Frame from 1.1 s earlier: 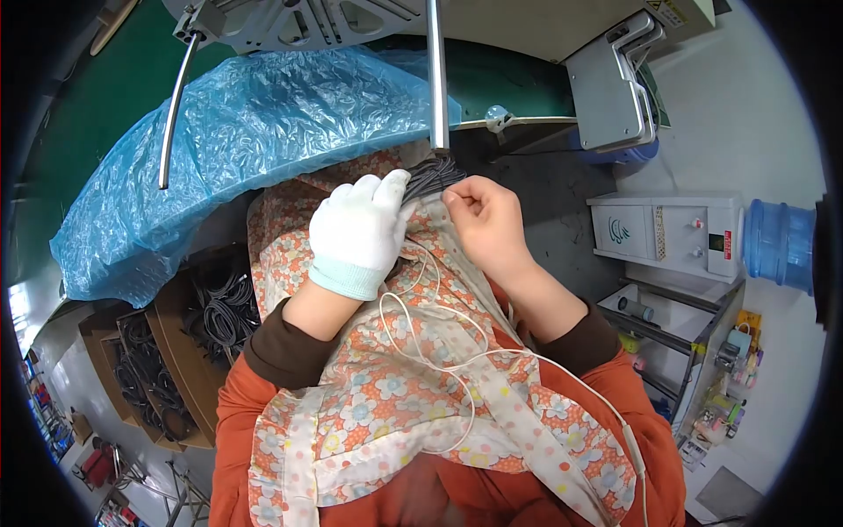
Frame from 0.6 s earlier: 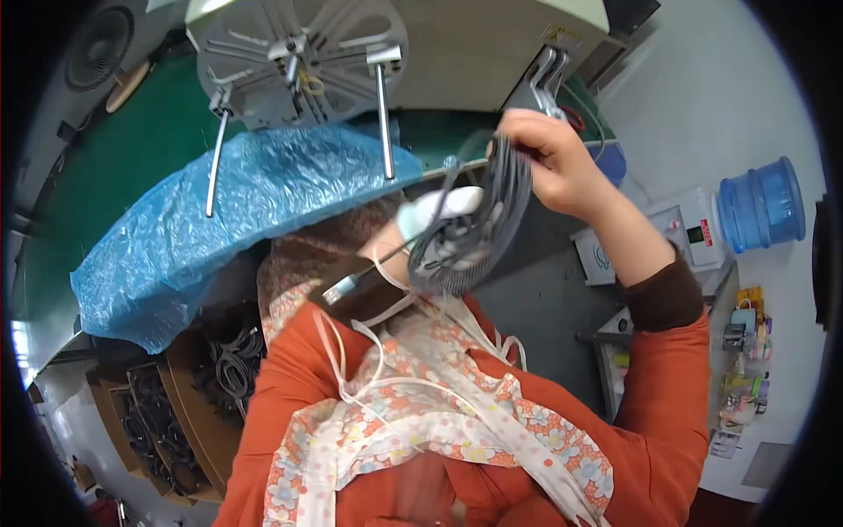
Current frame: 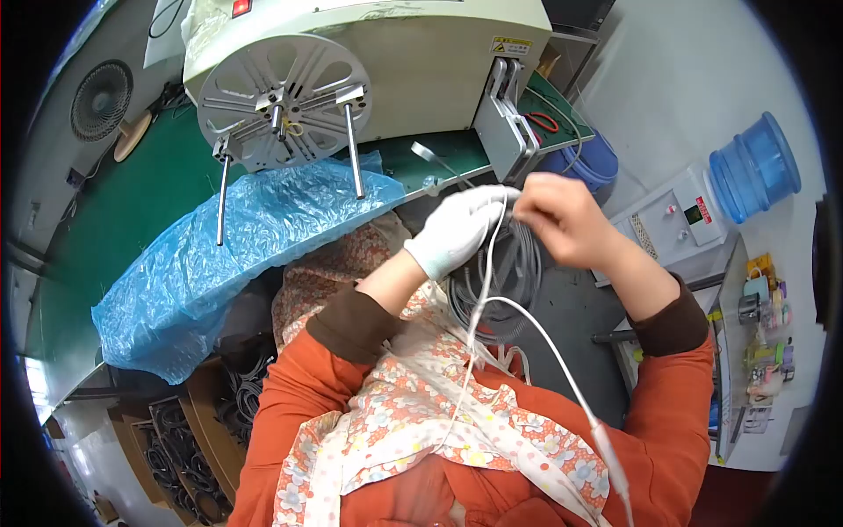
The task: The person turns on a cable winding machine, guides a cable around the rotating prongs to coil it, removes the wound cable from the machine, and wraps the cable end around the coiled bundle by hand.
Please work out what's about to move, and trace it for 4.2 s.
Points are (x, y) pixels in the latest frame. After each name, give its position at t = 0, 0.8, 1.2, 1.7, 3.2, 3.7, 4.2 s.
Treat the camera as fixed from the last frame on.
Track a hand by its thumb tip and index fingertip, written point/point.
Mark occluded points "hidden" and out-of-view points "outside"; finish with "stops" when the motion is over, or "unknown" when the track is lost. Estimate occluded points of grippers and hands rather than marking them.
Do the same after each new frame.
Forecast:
coiled black braided cable: (498, 277) (573, 264) (628, 240) (505, 198) (442, 230) (423, 224) (435, 238)
left hand: (495, 199)/(512, 187) (355, 259)/(366, 229) (366, 298)/(373, 290) (437, 262)/(392, 221) (395, 220)/(389, 252) (418, 219)/(419, 245) (432, 230)/(432, 234)
right hand: (529, 228)/(526, 223) (619, 203)/(615, 206) (658, 171)/(659, 176) (568, 182)/(564, 185) (474, 218)/(450, 215) (443, 218)/(424, 197) (464, 216)/(444, 183)

